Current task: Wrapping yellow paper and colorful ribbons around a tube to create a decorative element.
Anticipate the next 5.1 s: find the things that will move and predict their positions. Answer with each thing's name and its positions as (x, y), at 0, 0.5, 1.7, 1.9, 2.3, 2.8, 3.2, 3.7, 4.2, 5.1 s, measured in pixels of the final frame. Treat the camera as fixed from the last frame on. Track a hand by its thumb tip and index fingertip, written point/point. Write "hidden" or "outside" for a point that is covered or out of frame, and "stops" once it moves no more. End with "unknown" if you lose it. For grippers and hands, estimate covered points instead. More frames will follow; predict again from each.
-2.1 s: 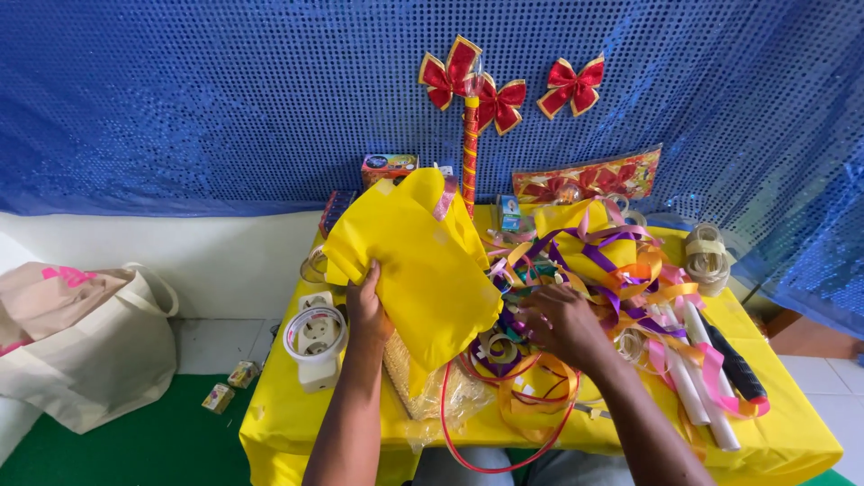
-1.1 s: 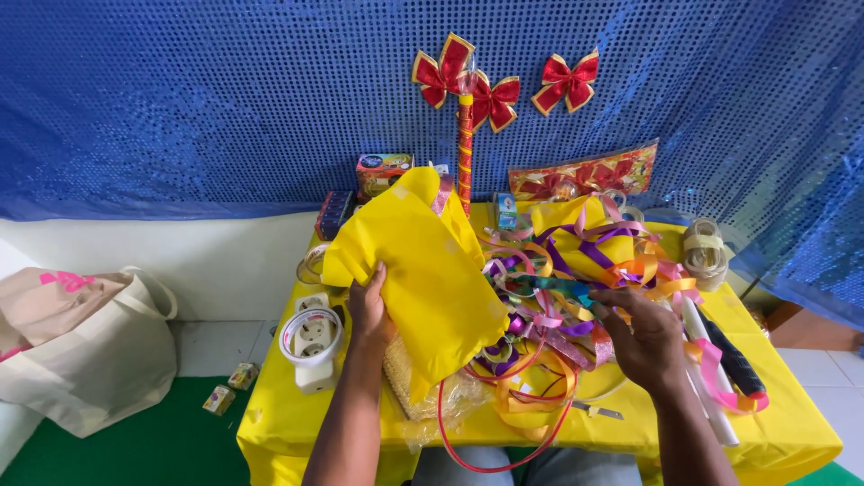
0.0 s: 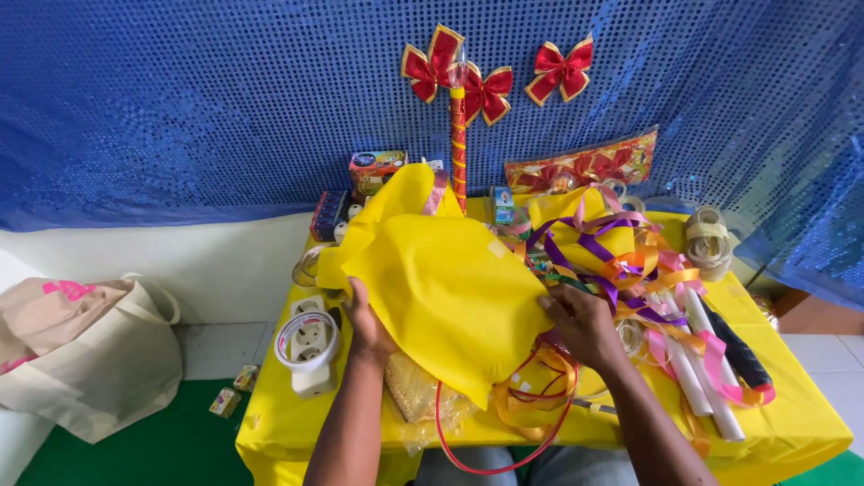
yellow paper sheet: (452, 304) (449, 319) (491, 337) (465, 327) (391, 279) (390, 238) (406, 244) (472, 255) (545, 264) (423, 277)
tangle of teal, pink and purple ribbons: (564, 286) (564, 286) (564, 286) (564, 286) (516, 295) (519, 295) (516, 299) (533, 327) (533, 327) (535, 300)
left hand: (348, 269)/(387, 244) (325, 264)/(383, 242) (421, 283)/(425, 272) (391, 273)/(393, 259) (381, 264)/(385, 251) (361, 304)/(368, 291) (351, 317)/(360, 306) (418, 240)/(427, 234) (440, 238)/(461, 233) (381, 270)/(376, 251)
right hand: (546, 301)/(541, 301) (545, 301)/(539, 303) (574, 286)/(572, 283) (568, 283)/(565, 280) (543, 323)/(538, 306) (557, 309)/(548, 299) (526, 295)/(527, 265) (533, 250)/(534, 257) (627, 261)/(625, 252) (509, 353)/(504, 328)

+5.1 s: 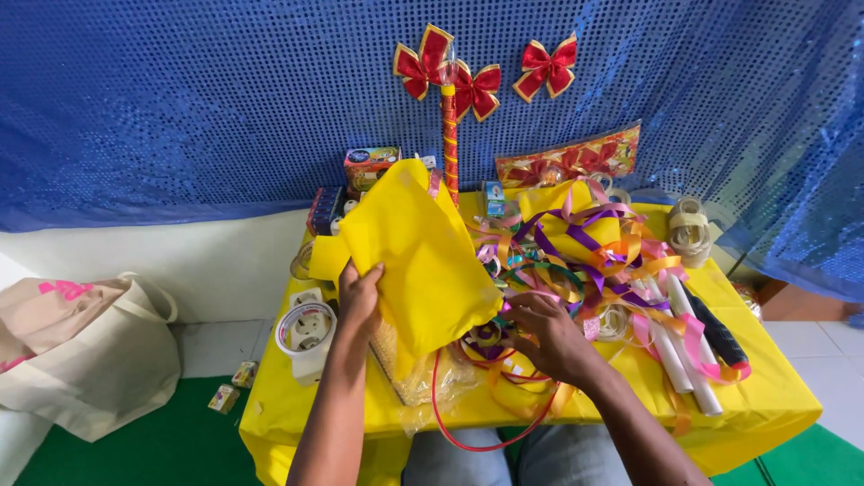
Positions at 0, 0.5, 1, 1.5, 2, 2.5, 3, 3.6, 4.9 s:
yellow paper sheet: (421, 270) (400, 276) (411, 290) (399, 299) (400, 303) (401, 302) stops
light green ribbon: (486, 270) (486, 270) (486, 270) (486, 270) (486, 270) (486, 270) (486, 270) (486, 270) (458, 269)
tangle of teal, pink and purple ribbons: (529, 290) (527, 287) (526, 291) (530, 291) (539, 283) (521, 293) (535, 275) (555, 278) (549, 286)
left hand: (380, 263)/(376, 245) (393, 275)/(392, 256) (398, 278)/(397, 260) (393, 279)/(392, 263) (394, 277)/(393, 259) (394, 277)/(395, 261) (395, 279)/(395, 260) (395, 280)/(397, 261) (401, 283)/(401, 262)
right hand: (504, 342)/(499, 318) (557, 303)/(554, 298) (564, 309)/(556, 306) (559, 320)/(560, 313) (585, 301)/(580, 285) (520, 330)/(524, 295) (552, 291)/(553, 278) (583, 284)/(584, 290) (474, 289)/(478, 283)

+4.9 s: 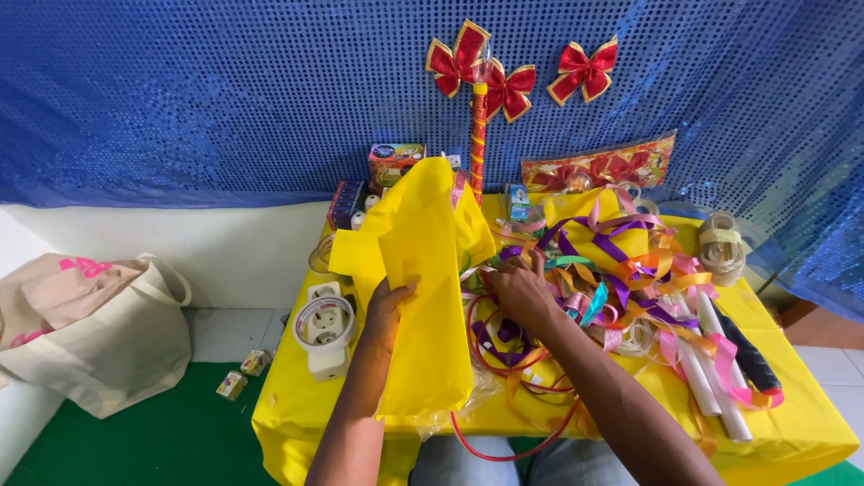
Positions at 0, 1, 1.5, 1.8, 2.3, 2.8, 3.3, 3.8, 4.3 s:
yellow paper sheet: (425, 308) (459, 302) stops
light green ribbon: (486, 274) (609, 256) (601, 264) (610, 288) (598, 263) (509, 246) (475, 256) (460, 250) (481, 236)
tangle of teal, pink and purple ribbons: (570, 294) (583, 307) (583, 307) (583, 307) (583, 307) (564, 293) (572, 297) (574, 285) (567, 287)
left hand: (418, 283)/(419, 261) (428, 289)/(424, 265) (474, 288)/(462, 241) (561, 266)/(572, 261) (566, 260)/(559, 271) (443, 189)/(447, 199) (421, 193)/(420, 200) (373, 183)/(367, 176) (397, 189)/(393, 181)
right hand: (490, 292)/(494, 286) (665, 235)/(660, 235) (624, 246)/(612, 246) (573, 295)/(565, 248) (568, 277)/(567, 254) (574, 288)/(571, 272) (586, 279)/(580, 284) (613, 262)/(611, 263) (609, 272)/(609, 261)

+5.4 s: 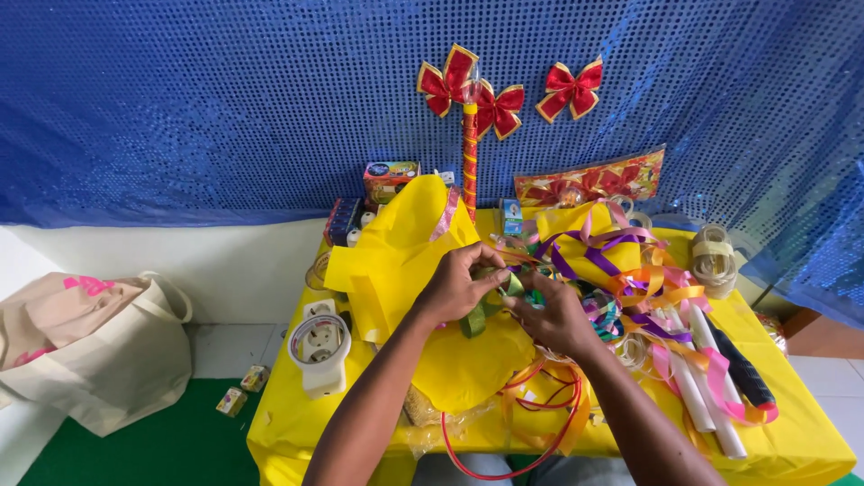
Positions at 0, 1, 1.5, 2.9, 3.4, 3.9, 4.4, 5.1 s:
light green ribbon: (486, 300) (551, 261) (514, 268) (548, 252) (546, 252) (568, 280) stops
left hand: (507, 273)/(504, 267) (443, 263)/(440, 254) (446, 283)/(436, 250) (453, 280)/(452, 259) (450, 273)/(451, 254) (434, 268)/(438, 259) (407, 311)/(412, 307) (401, 312)/(407, 309)
right hand: (502, 305)/(504, 289) (612, 253)/(612, 246) (529, 297)/(530, 279) (575, 272)/(576, 256) (566, 269)/(564, 260) (709, 317)/(715, 296) (660, 330)/(659, 327) (682, 342)/(687, 322)

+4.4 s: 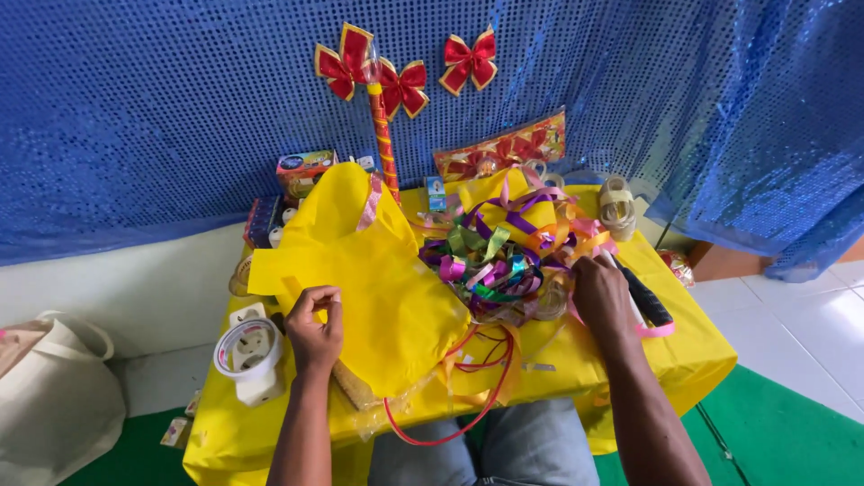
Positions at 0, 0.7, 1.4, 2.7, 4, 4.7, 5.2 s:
yellow paper sheet: (389, 313) (389, 313) (389, 313) (389, 313) (389, 313) (402, 291) (391, 237)
white tube: (516, 199) (516, 199) (606, 310) (606, 308) (496, 225) (490, 232) (505, 228)
left hand: (333, 295)/(336, 290) (327, 297)/(332, 293) (331, 299)/(334, 293) (333, 296)/(336, 292) (386, 239)/(384, 209) (382, 213)/(387, 216) (355, 157)/(359, 154)
right hand: (574, 274)/(573, 271) (585, 278)/(587, 260) (614, 339)/(623, 327) (710, 293)/(724, 288) (495, 273)/(490, 253) (490, 266)/(486, 264) (514, 251)/(494, 256)

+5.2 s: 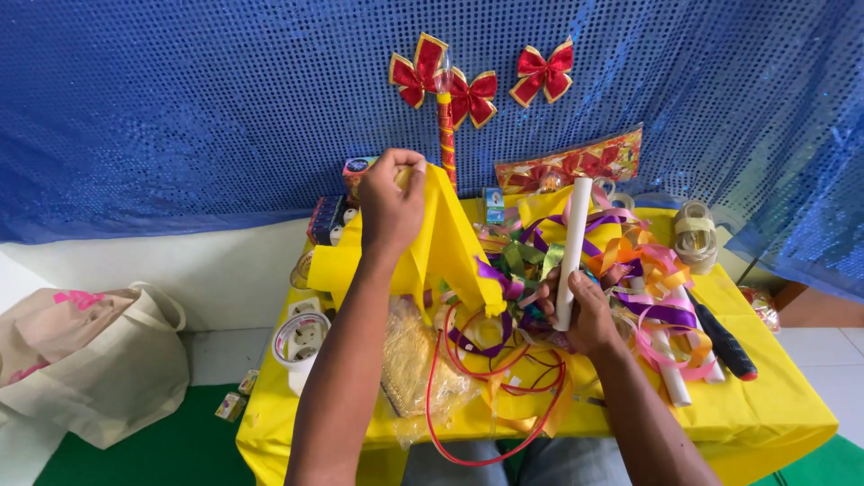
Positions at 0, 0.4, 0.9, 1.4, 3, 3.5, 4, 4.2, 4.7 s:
yellow paper sheet: (448, 250) (441, 242) (445, 261) (462, 303) (477, 378) (478, 380) (476, 380) stops
white tube: (572, 254) (569, 257) (563, 262) (557, 263) (496, 293) (498, 296) (498, 294) (493, 289) (470, 276)
left hand: (420, 167)/(424, 164) (406, 205)/(410, 197) (397, 233)/(394, 215) (455, 268)/(462, 253) (494, 292)/(494, 289) (497, 296)/(494, 298) (499, 293)/(495, 295) (491, 287)/(489, 289) (471, 271)/(474, 264)
right hand: (573, 274)/(550, 277) (563, 277)/(547, 278) (554, 282)/(544, 285) (550, 285)/(538, 291) unknown

